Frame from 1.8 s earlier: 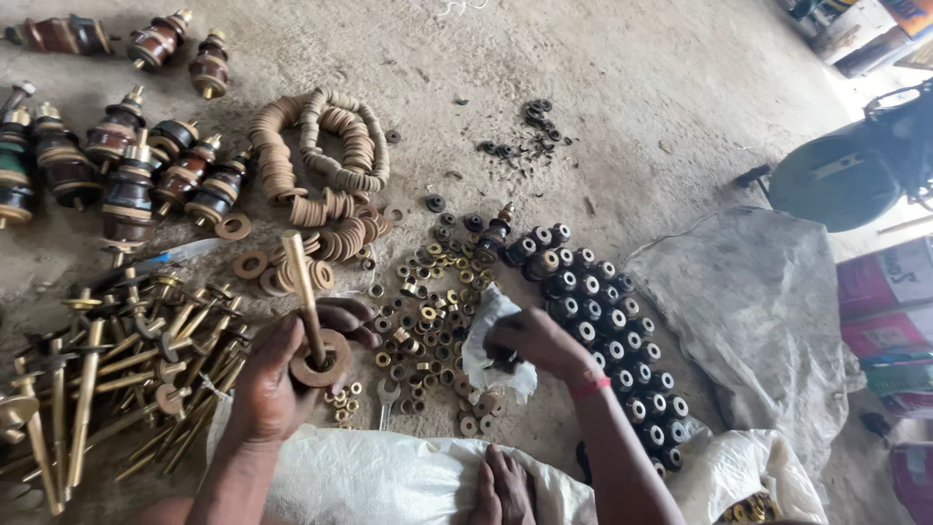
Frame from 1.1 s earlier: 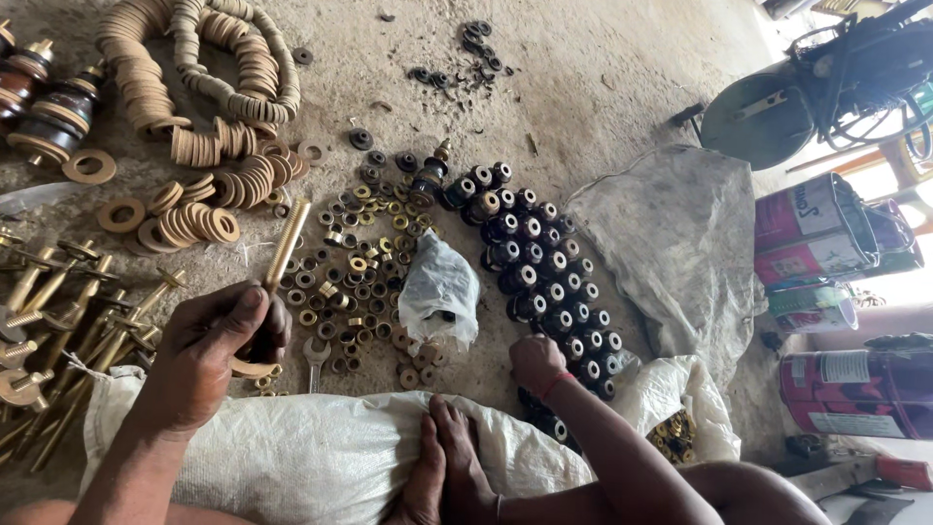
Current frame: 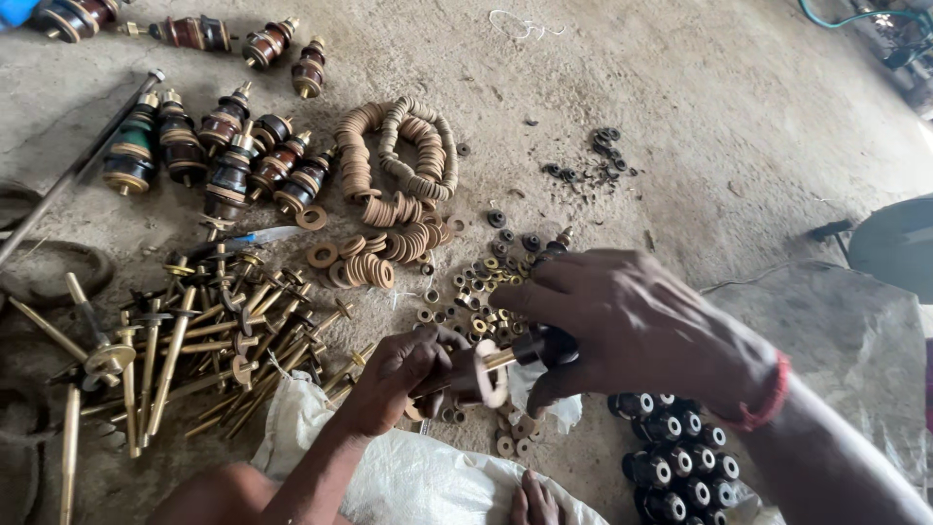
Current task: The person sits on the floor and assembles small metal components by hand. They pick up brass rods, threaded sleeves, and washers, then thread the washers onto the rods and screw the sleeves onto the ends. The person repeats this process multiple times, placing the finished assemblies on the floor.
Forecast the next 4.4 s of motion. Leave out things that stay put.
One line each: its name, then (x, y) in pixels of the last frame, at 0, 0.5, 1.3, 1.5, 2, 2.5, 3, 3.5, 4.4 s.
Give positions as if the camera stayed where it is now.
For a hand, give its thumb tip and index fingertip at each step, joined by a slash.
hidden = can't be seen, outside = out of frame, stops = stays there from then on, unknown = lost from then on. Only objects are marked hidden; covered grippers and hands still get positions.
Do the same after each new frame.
brass rod with brown insulator base: (466, 373) (280, 292) (387, 313) (407, 320) (421, 353) (433, 325) (436, 340) (448, 364) (465, 406)
dark glazed ceramic sleeve: (548, 347) (400, 312) (464, 260) (488, 279) (473, 289) (425, 322) (428, 345) (437, 366) (449, 404)
large cork washer: hidden hidden (420, 256) (414, 317) (413, 358) (411, 359) hidden hidden hidden
small cork washer: hidden hidden hidden hidden hidden hidden hidden (506, 367) (500, 387)
left hand: (422, 347)/(462, 355) (258, 279)/(316, 296) (378, 288)/(400, 327) (363, 292)/(411, 290) (395, 312)/(441, 334) (388, 304)/(423, 295) (435, 356)/(448, 339) (441, 393)/(457, 352) (471, 444)/(472, 392)
right hand: (532, 403)/(502, 295) (388, 281)/(393, 276) (430, 284)/(426, 243) (453, 308)/(442, 218) (435, 295)/(431, 220) (402, 317)/(405, 306) (501, 445)/(496, 430) (511, 381)/(507, 364) (485, 432)/(476, 384)

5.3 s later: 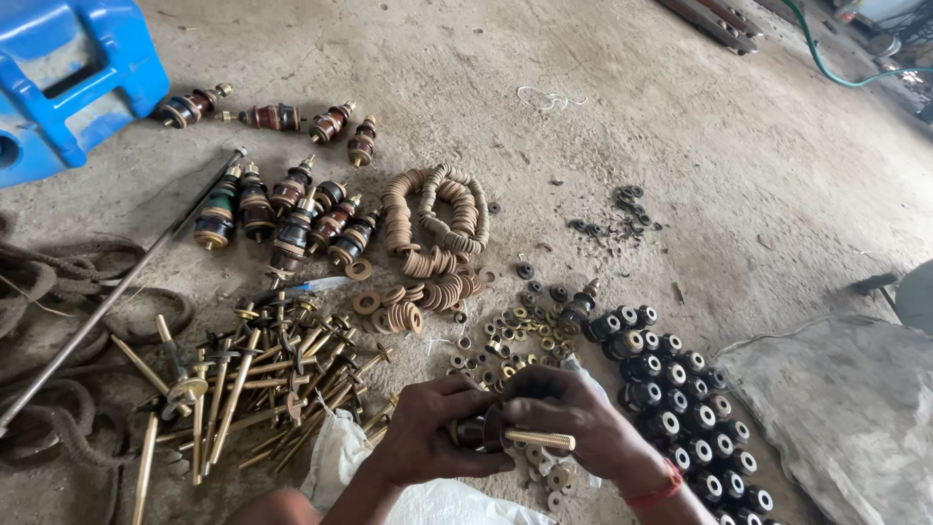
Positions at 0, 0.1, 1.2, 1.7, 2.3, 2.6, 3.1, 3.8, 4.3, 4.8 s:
brass rod with brown insulator base: (496, 435) (491, 429) (481, 397) (476, 396) (415, 360) (411, 344) (413, 350) (457, 366) (472, 372) (464, 374)
dark glazed ceramic sleeve: (483, 432) (477, 427) (464, 399) (461, 400) (412, 369) (409, 353) (411, 357) (452, 375) (463, 384) (458, 390)
large cork washer: hidden hidden hidden hidden (404, 394) (402, 376) (406, 380) (442, 396) (449, 406) (447, 409)
small cork washer: hidden hidden (539, 377) (493, 393) (425, 342) (419, 325) (419, 330) (467, 355) (478, 362) (474, 367)
brass washer: hidden hidden hidden hidden hidden hidden hidden (526, 318) (514, 320) (477, 357)
left hand: (499, 467)/(493, 404) (498, 462)/(493, 404) (486, 424)/(478, 410) (488, 426)/(480, 400) (402, 338)/(419, 358) (395, 322)/(416, 346) (396, 328)/(413, 348) (447, 348)/(459, 374) (459, 361)/(468, 389) (454, 356)/(468, 383)
right hand: (518, 406)/(517, 402) (516, 406)/(511, 402) (550, 398)/(542, 360) (507, 408)/(495, 375) (477, 405)/(476, 399) (478, 361)/(478, 355) (575, 385)/(571, 384) (539, 333)/(533, 314) (522, 332)/(513, 313) (497, 374)/(485, 344)

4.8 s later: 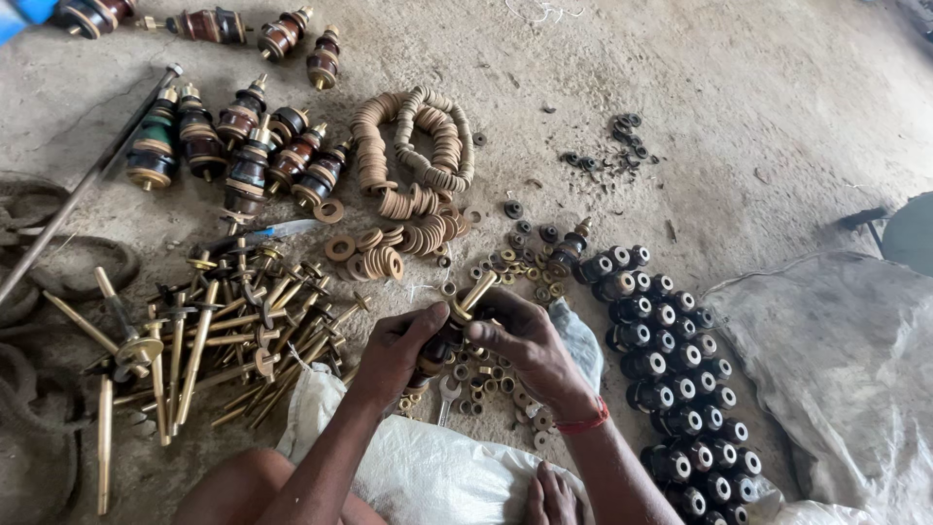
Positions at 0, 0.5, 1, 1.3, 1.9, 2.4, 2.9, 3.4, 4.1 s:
brass rod with brown insulator base: (445, 328) (435, 328) (450, 329) (455, 343) (462, 365) (392, 299) (410, 310) (439, 320) (441, 320)
dark glazed ceramic sleeve: (439, 344) (430, 336) (443, 338) (444, 354) (441, 365) (387, 314) (405, 324) (432, 333) (434, 331)
large cork washer: (427, 365) (417, 361) (426, 361) (416, 357) (396, 348) (379, 340) (393, 348) hidden hidden
brass washer: (459, 311) (448, 306) (465, 311) (470, 335) (433, 308) (400, 284) (421, 293) (447, 310) (454, 308)
black rubber washer: hidden hidden hidden (521, 314) (491, 363) (402, 273) (424, 284) (454, 302) (458, 303)
brass nut: hidden hidden hidden hidden hidden hidden (493, 324) (505, 275) (467, 296)
left hand: (434, 309)/(449, 335) (427, 309)/(440, 330) (443, 316)/(451, 334) (450, 339)/(454, 351) (462, 374)/(453, 366) (378, 280)/(393, 307) (399, 291)/(410, 316) (433, 312)/(440, 333) (436, 316)/(437, 339)
right hand: (482, 329)/(467, 295) (549, 381)/(551, 379) (544, 380)/(545, 369) (532, 334)/(530, 299) (502, 378)/(491, 351) (410, 379)/(410, 374) (492, 332)/(498, 325) (520, 283)/(509, 282) (503, 341)/(492, 331)

